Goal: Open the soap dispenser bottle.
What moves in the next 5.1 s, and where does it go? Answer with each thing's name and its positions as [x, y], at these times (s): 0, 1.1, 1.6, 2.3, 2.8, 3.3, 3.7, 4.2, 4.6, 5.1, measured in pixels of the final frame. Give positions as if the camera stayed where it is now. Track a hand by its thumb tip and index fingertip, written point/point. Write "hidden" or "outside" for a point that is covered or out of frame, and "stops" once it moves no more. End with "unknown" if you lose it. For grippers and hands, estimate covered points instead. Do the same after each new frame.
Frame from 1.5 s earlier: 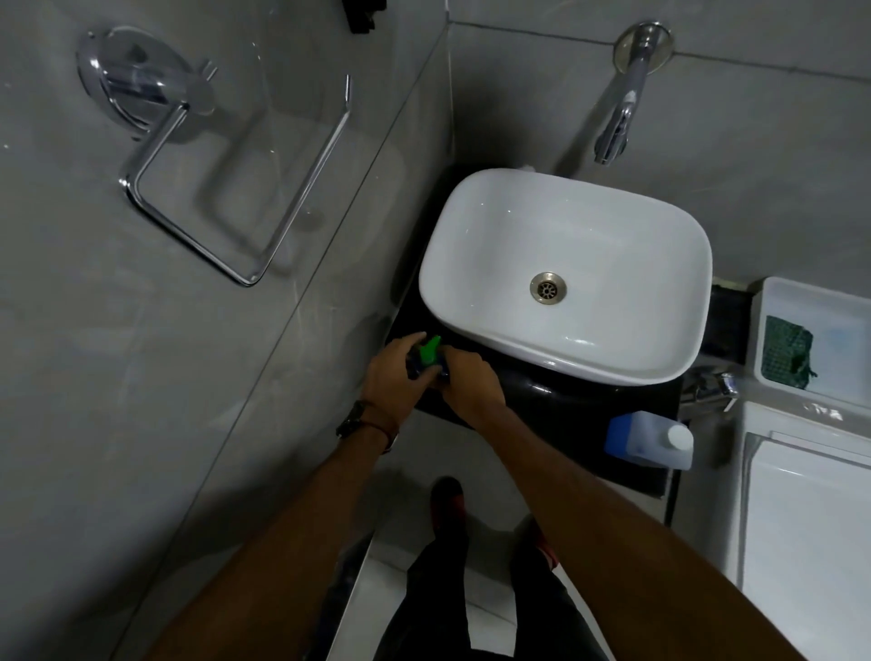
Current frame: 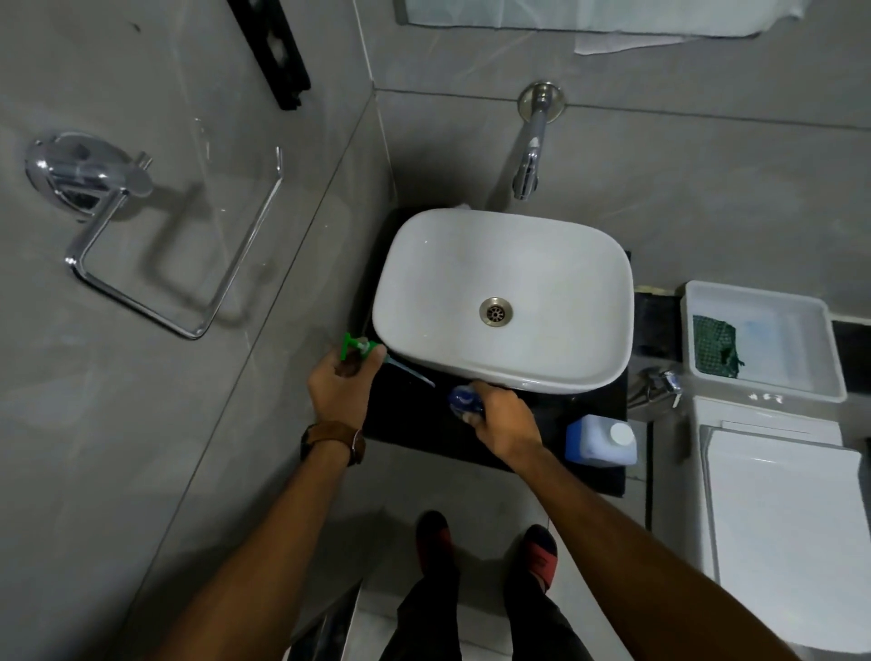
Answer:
blue Dettol soap dispenser bottle: [467, 402] [490, 406] stops
green pump cap with tube: [363, 348] [400, 370] [409, 365] [415, 367] [410, 381] stops
left hand: [382, 348]/[371, 348] [416, 361]/[408, 374] [426, 367]/[419, 373] [425, 368]/[418, 372] [479, 391]/[479, 387] [590, 438]/[598, 411] [619, 447]/[624, 408] [631, 455]/[636, 403] [612, 447]/[627, 415] [624, 442]/[622, 419]
right hand: [468, 418]/[466, 392] [488, 418]/[496, 391] [487, 421]/[494, 395] [489, 423]/[495, 393] [535, 429]/[537, 396] [613, 478]/[625, 416] [599, 468]/[615, 420] [597, 462]/[613, 420] stops

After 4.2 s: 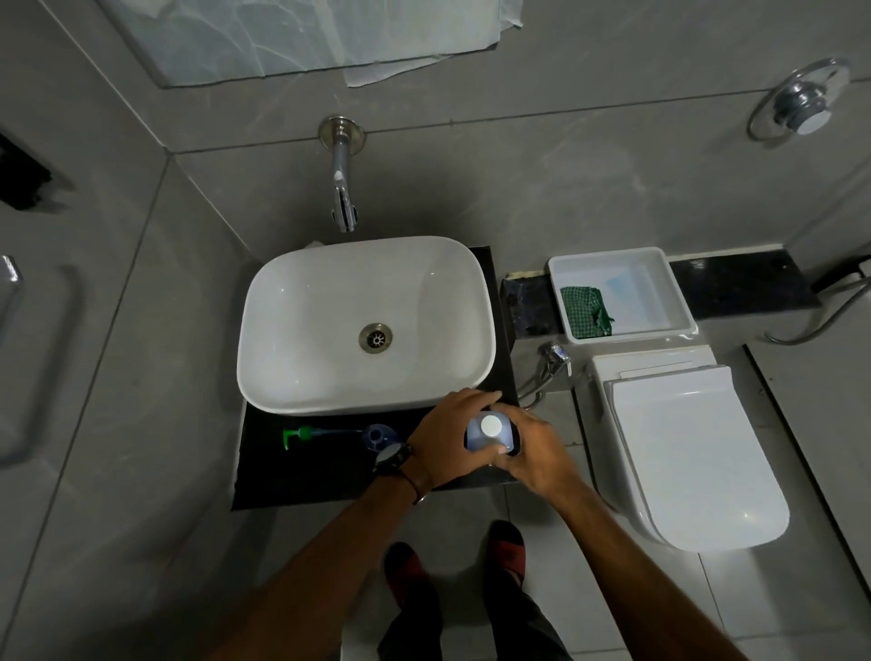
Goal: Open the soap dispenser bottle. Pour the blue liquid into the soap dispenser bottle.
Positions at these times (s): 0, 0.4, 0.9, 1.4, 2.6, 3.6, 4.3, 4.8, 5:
square translucent refill bottle: [489, 435] [488, 435] [487, 435] [479, 427] [480, 325] [468, 396] [481, 426] [487, 425] [489, 426]
small white screw cap: [491, 425] [491, 425] [486, 425] [475, 404] [479, 261] [319, 450] [348, 445] [346, 452] [346, 452]
left hand: [503, 447]/[497, 395] [487, 444]/[493, 410] [494, 437]/[489, 414] [483, 413]/[475, 388] [466, 285]/[467, 224] [329, 464]/[318, 441] [357, 456]/[348, 438] [367, 468]/[353, 425] [378, 465]/[366, 418]
right hand: [483, 461]/[491, 414] [484, 460]/[494, 415] [480, 462]/[488, 415] [476, 457]/[483, 405] [470, 357]/[484, 276] [454, 438]/[455, 370] [458, 461]/[463, 397] [470, 467]/[471, 400] [471, 467]/[475, 401]

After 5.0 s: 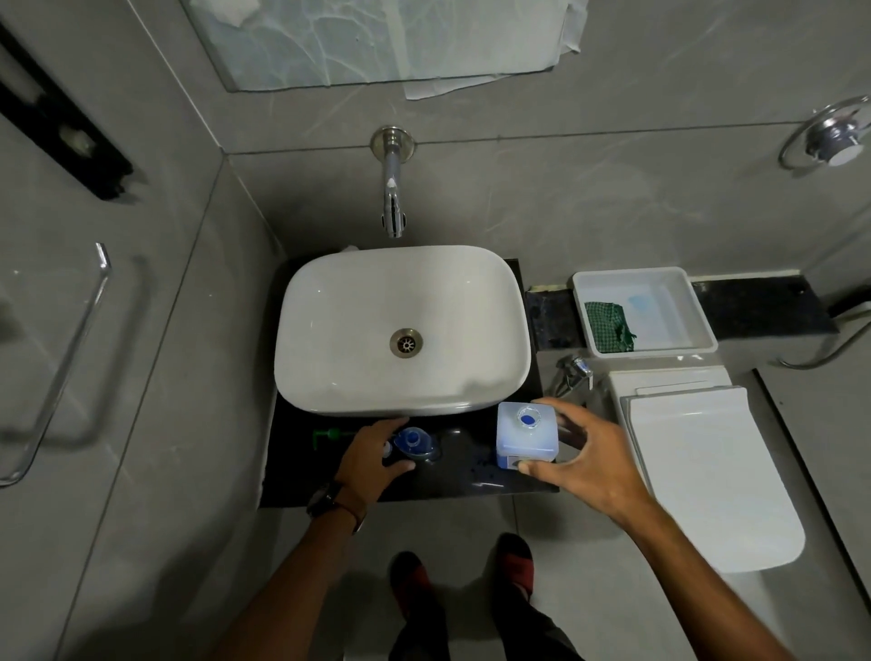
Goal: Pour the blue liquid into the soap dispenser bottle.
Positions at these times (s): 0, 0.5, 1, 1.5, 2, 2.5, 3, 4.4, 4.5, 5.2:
blue Dettol soap dispenser bottle: [414, 444] [412, 449] [411, 366] [419, 330] [434, 320] [435, 321] [442, 329] [451, 335] stops
square translucent refill bottle: [527, 435] [531, 440] [516, 344] [531, 218] [535, 206] [540, 200] [551, 204] [569, 204] stops
left hand: [415, 469]/[403, 422] [423, 469]/[417, 439] [418, 386]/[396, 337] [426, 343]/[412, 287] [439, 335]/[421, 274] [436, 332]/[420, 277] [445, 340]/[432, 284] [460, 346]/[447, 288] [463, 348]/[448, 285] [461, 342]/[446, 279]
right hand: [520, 473]/[527, 407] [525, 480]/[533, 414] [517, 385]/[525, 306] [539, 270]/[539, 154] [556, 257]/[543, 132] [562, 243]/[548, 123] [573, 249]/[563, 126] [598, 243]/[592, 123] [598, 240]/[591, 121] [598, 240]/[594, 114]

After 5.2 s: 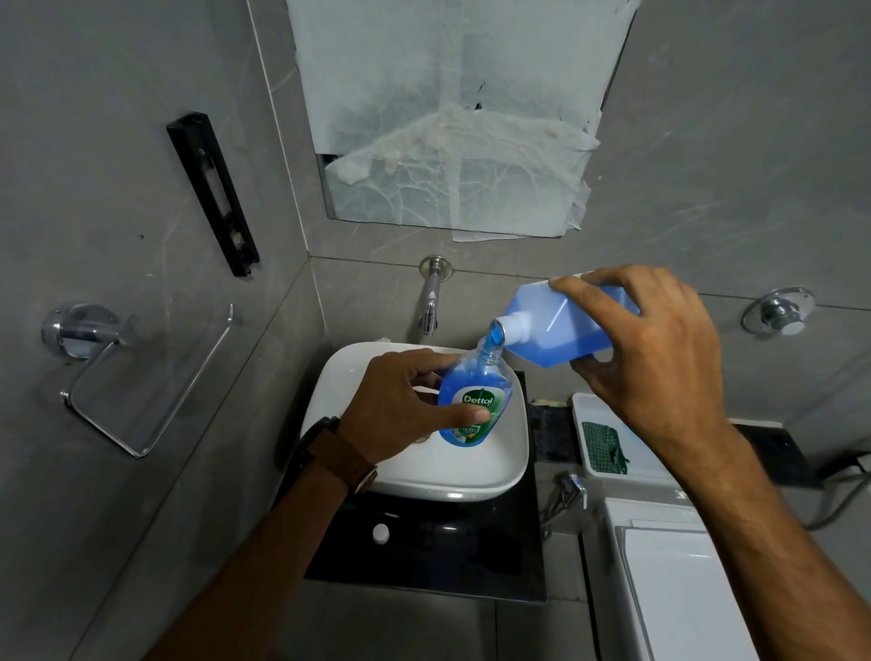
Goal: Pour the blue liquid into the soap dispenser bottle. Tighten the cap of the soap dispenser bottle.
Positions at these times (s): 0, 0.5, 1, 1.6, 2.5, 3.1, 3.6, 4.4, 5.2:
blue Dettol soap dispenser bottle: [475, 399] [474, 400] [477, 401] [475, 402] [472, 404] [470, 402] [440, 416] [334, 522] [335, 528]
square translucent refill bottle: [561, 323] [562, 324] [563, 324] [562, 325] [559, 331] [556, 334] [537, 385] [509, 524] [505, 534]
left hand: [480, 404]/[473, 362] [479, 404]/[473, 362] [481, 406]/[475, 365] [484, 408]/[478, 365] [477, 413]/[471, 371] [476, 414]/[468, 370] [444, 429]/[435, 385] [341, 550]/[337, 508] [343, 551]/[336, 515]
right hand: [578, 352]/[575, 278] [579, 351]/[575, 278] [579, 353]/[576, 278] [582, 352]/[576, 277] [579, 360]/[573, 286] [573, 364]/[567, 289] [532, 425]/[545, 357] [505, 555]/[514, 504] [501, 564]/[511, 513]

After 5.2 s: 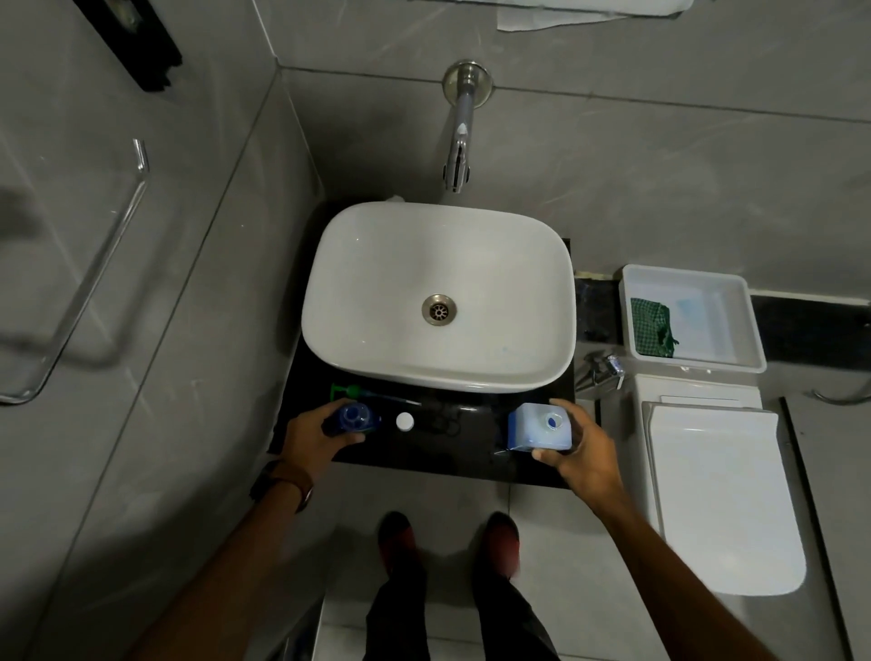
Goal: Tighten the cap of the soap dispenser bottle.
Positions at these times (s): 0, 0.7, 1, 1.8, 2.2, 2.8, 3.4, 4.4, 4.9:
blue Dettol soap dispenser bottle: [351, 421] [355, 421] [361, 423] [386, 425] [395, 427] [408, 431] [446, 394] [475, 358] [451, 366]
green pump cap with tube: [350, 393] [350, 393] [350, 393] [346, 391] [342, 399] [355, 404] [335, 358] [393, 329] [411, 341]
left hand: [362, 444]/[352, 407] [364, 442]/[356, 406] [371, 443]/[362, 408] [334, 411]/[343, 387] [340, 408]/[351, 384] [353, 418]/[353, 395] [347, 378]/[343, 338] [411, 348]/[405, 299] [430, 358]/[430, 314]
right hand: [535, 461]/[549, 410] [482, 486]/[484, 476] [427, 461]/[430, 442] [378, 450]/[378, 409] [384, 448]/[386, 408] [397, 454]/[400, 413] [429, 419]/[435, 372] [459, 372]/[473, 330] [433, 380]/[442, 332]

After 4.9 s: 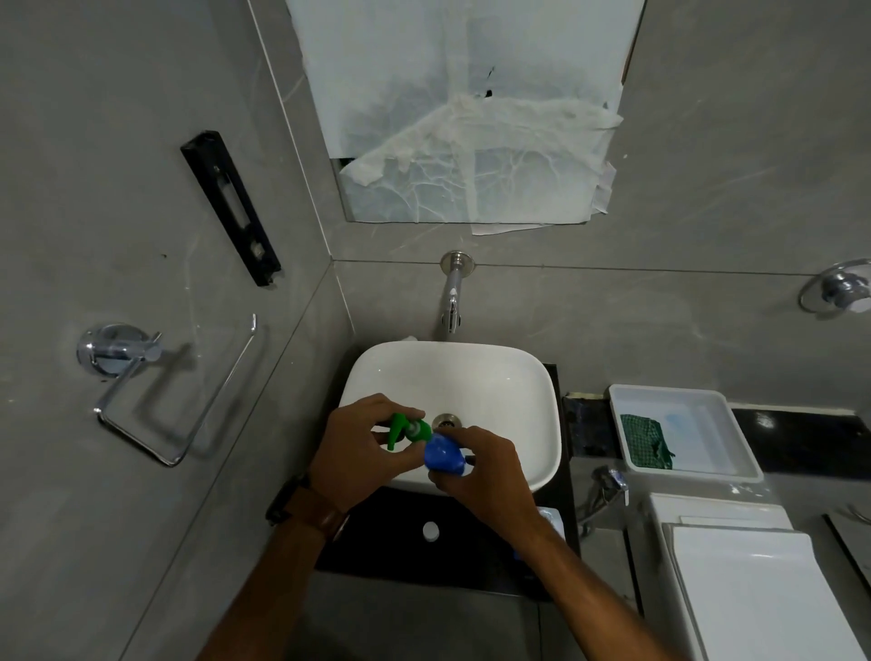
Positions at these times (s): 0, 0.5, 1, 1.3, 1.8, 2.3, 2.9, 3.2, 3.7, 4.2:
blue Dettol soap dispenser bottle: [444, 457] [437, 455] [431, 455] [430, 454] [425, 451] [422, 447] [405, 457] [383, 463] [362, 498] [358, 510]
green pump cap with tube: [410, 429] [413, 422] [417, 423] [419, 409] [418, 407] [412, 406] [388, 421] [372, 437] [348, 487] [345, 504]
left hand: [423, 442]/[423, 411] [423, 436]/[425, 405] [425, 444]/[425, 407] [419, 428]/[414, 393] [410, 423]/[410, 397] [406, 420]/[410, 396] [390, 436]/[390, 415] [368, 463]/[355, 429] [344, 510]/[335, 493] [340, 525]/[334, 508]
right hand: [430, 467]/[436, 430] [420, 464]/[431, 426] [417, 462]/[431, 423] [415, 464]/[426, 420] [414, 460]/[424, 418] [411, 453]/[423, 412] [390, 470]/[399, 429] [370, 480]/[379, 435] [348, 515]/[352, 481] [351, 525]/[350, 496]

